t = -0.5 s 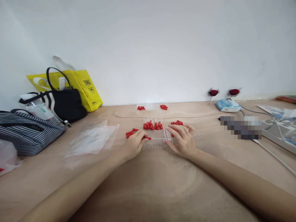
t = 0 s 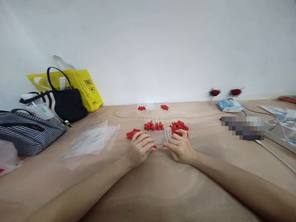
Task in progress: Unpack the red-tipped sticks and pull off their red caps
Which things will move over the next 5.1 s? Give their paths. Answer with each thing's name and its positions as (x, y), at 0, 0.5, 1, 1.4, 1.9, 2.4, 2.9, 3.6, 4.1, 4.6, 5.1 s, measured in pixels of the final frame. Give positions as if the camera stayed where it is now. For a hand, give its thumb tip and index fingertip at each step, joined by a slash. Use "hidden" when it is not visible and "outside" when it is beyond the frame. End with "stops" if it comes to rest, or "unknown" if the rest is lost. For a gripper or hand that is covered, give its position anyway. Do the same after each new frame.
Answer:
red rubber cap: (154, 147) (153, 150) (125, 128) hidden hidden hidden hidden hidden hidden hidden hidden
clear dropper tube: (160, 147) (160, 150) (166, 132) hidden hidden hidden hidden hidden hidden hidden hidden
red rubber cap: hidden hidden hidden hidden hidden (145, 124) (148, 137) (154, 148) (145, 144) (125, 127) hidden
clear dropper tube: hidden hidden hidden hidden hidden hidden (157, 134) (160, 147) (161, 144) (165, 129) hidden
left hand: (155, 148)/(155, 147) (152, 150)/(153, 152) (126, 129)/(126, 125) (130, 129)/(130, 129) (131, 127)/(131, 126) (152, 124)/(146, 127) (144, 139)/(144, 140) (155, 149)/(156, 148) (145, 145)/(148, 146) (130, 128)/(129, 127) (146, 136)/(150, 139)
right hand: (165, 148)/(164, 147) (167, 150)/(165, 149) (168, 132)/(165, 133) (162, 138)/(162, 135) (163, 141)/(164, 136) (173, 140)/(173, 139) (165, 144)/(164, 132) (164, 148)/(161, 147) (167, 146)/(164, 146) (169, 131)/(167, 131) (163, 136)/(162, 135)

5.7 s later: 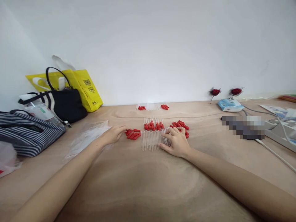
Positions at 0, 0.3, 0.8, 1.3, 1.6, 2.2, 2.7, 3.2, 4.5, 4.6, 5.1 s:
red rubber cap: hidden hidden (147, 126) (147, 141) (151, 145) (152, 149) (150, 149) (126, 128) hidden hidden hidden
clear dropper tube: hidden hidden hidden (157, 139) (159, 145) (158, 149) (159, 150) (162, 130) hidden hidden hidden
red rubber cap: hidden hidden hidden (144, 128) (144, 128) (144, 128) (144, 128) (144, 128) hidden hidden (154, 147)
clear dropper tube: hidden hidden hidden (140, 123) (140, 123) (140, 123) (140, 123) (140, 123) (141, 114) (141, 114) (161, 147)
left hand: (125, 131)/(131, 130) (135, 124)/(135, 124) (148, 124)/(143, 130) (146, 143)/(145, 144) (150, 147)/(150, 146) (151, 151)/(154, 150) (147, 149)/(151, 150) (126, 131)/(126, 124) (143, 126)/(140, 125) (142, 122)/(140, 123) (155, 148)/(152, 149)
right hand: (159, 145)/(161, 137) (163, 138)/(163, 136) (170, 132)/(171, 137) (163, 143)/(159, 132) (161, 145)/(160, 144) (164, 149)/(161, 150) (169, 149)/(166, 149) (167, 134)/(163, 132) (173, 139)/(173, 138) (174, 139)/(173, 138) (164, 151)/(161, 138)

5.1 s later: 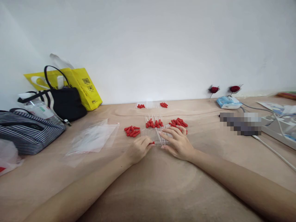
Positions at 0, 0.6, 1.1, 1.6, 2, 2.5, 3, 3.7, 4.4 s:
red rubber cap: (153, 143) (154, 147) (147, 144) (127, 124) (122, 128) hidden hidden hidden hidden
clear dropper tube: (160, 143) (159, 147) (162, 143) (163, 129) (158, 132) hidden hidden hidden hidden
red rubber cap: hidden hidden hidden hidden hidden (147, 125) (149, 130) (151, 139) (153, 144)
left hand: (153, 144)/(151, 145) (154, 148)/(155, 148) (146, 145)/(150, 146) (128, 126)/(127, 121) (129, 126)/(128, 126) (143, 123)/(141, 123) unknown
right hand: (163, 147)/(159, 135) (165, 147)/(161, 147) (169, 145)/(164, 143) (166, 131)/(164, 132) (158, 135)/(158, 133) (165, 140)/(166, 138) (174, 138)/(173, 139) (158, 140)/(155, 137) (161, 144)/(158, 144)

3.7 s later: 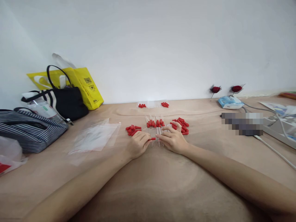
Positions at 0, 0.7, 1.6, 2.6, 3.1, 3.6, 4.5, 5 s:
red rubber cap: (152, 139) (154, 144) (128, 123) hidden hidden hidden hidden hidden
clear dropper tube: (158, 139) (159, 143) (164, 127) hidden hidden hidden hidden hidden
red rubber cap: hidden hidden hidden (148, 125) (149, 125) (149, 129) (149, 141) (150, 145)
clear dropper tube: hidden hidden hidden hidden hidden (148, 112) (154, 141) (156, 145)
left hand: (152, 140)/(151, 140) (153, 143)/(155, 145) (130, 125)/(128, 122) (123, 124)/(124, 124) (152, 120)/(147, 124) (150, 118)/(149, 122) (151, 142)/(152, 141) (150, 144)/(151, 145)
right hand: (160, 139)/(156, 137) (162, 144)/(160, 143) (166, 128)/(164, 129) (164, 139)/(166, 134) (169, 136)/(169, 134) (169, 136)/(169, 134) (158, 142)/(156, 141) (160, 145)/(158, 145)

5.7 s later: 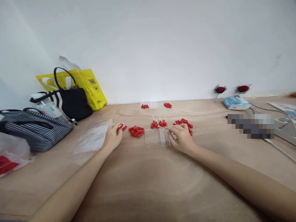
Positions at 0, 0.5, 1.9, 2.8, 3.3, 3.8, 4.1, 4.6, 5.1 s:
clear dropper tube: (166, 128) (157, 131) hidden hidden hidden hidden hidden hidden hidden
red rubber cap: hidden hidden (144, 128) (157, 146) (142, 130) (121, 128) hidden hidden hidden
clear dropper tube: hidden hidden (152, 120) (162, 146) (167, 133) (155, 133) hidden hidden hidden
red rubber cap: hidden hidden hidden hidden hidden hidden hidden (152, 125) (147, 120)
left hand: (121, 128)/(123, 124) (121, 128)/(124, 126) (150, 127)/(148, 130) (158, 147)/(158, 147) (138, 135)/(142, 130) (124, 128)/(124, 125) (122, 127)/(124, 126) (149, 125)/(144, 128) (148, 120)/(143, 124)
right hand: (169, 132)/(164, 130) (159, 135)/(158, 136) (177, 137)/(176, 129) (165, 147)/(162, 146) (173, 137)/(168, 134) (157, 132)/(156, 135) (148, 144)/(154, 139) (169, 143)/(170, 139) (179, 141)/(178, 139)

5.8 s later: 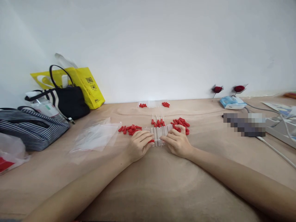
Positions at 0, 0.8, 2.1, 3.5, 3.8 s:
red rubber cap: (152, 141) (122, 124) hidden hidden hidden
clear dropper tube: (158, 140) (171, 128) hidden hidden hidden
red rubber cap: hidden (153, 122) (154, 124) (153, 143) (154, 144)
left hand: (152, 143)/(154, 139) (123, 126)/(125, 121) (154, 121)/(150, 123) (152, 144)/(155, 144) (150, 145)/(155, 146)
right hand: (164, 140)/(161, 139) (174, 131)/(172, 132) (171, 131)/(171, 131) (165, 144)/(160, 143) (167, 144)/(162, 144)

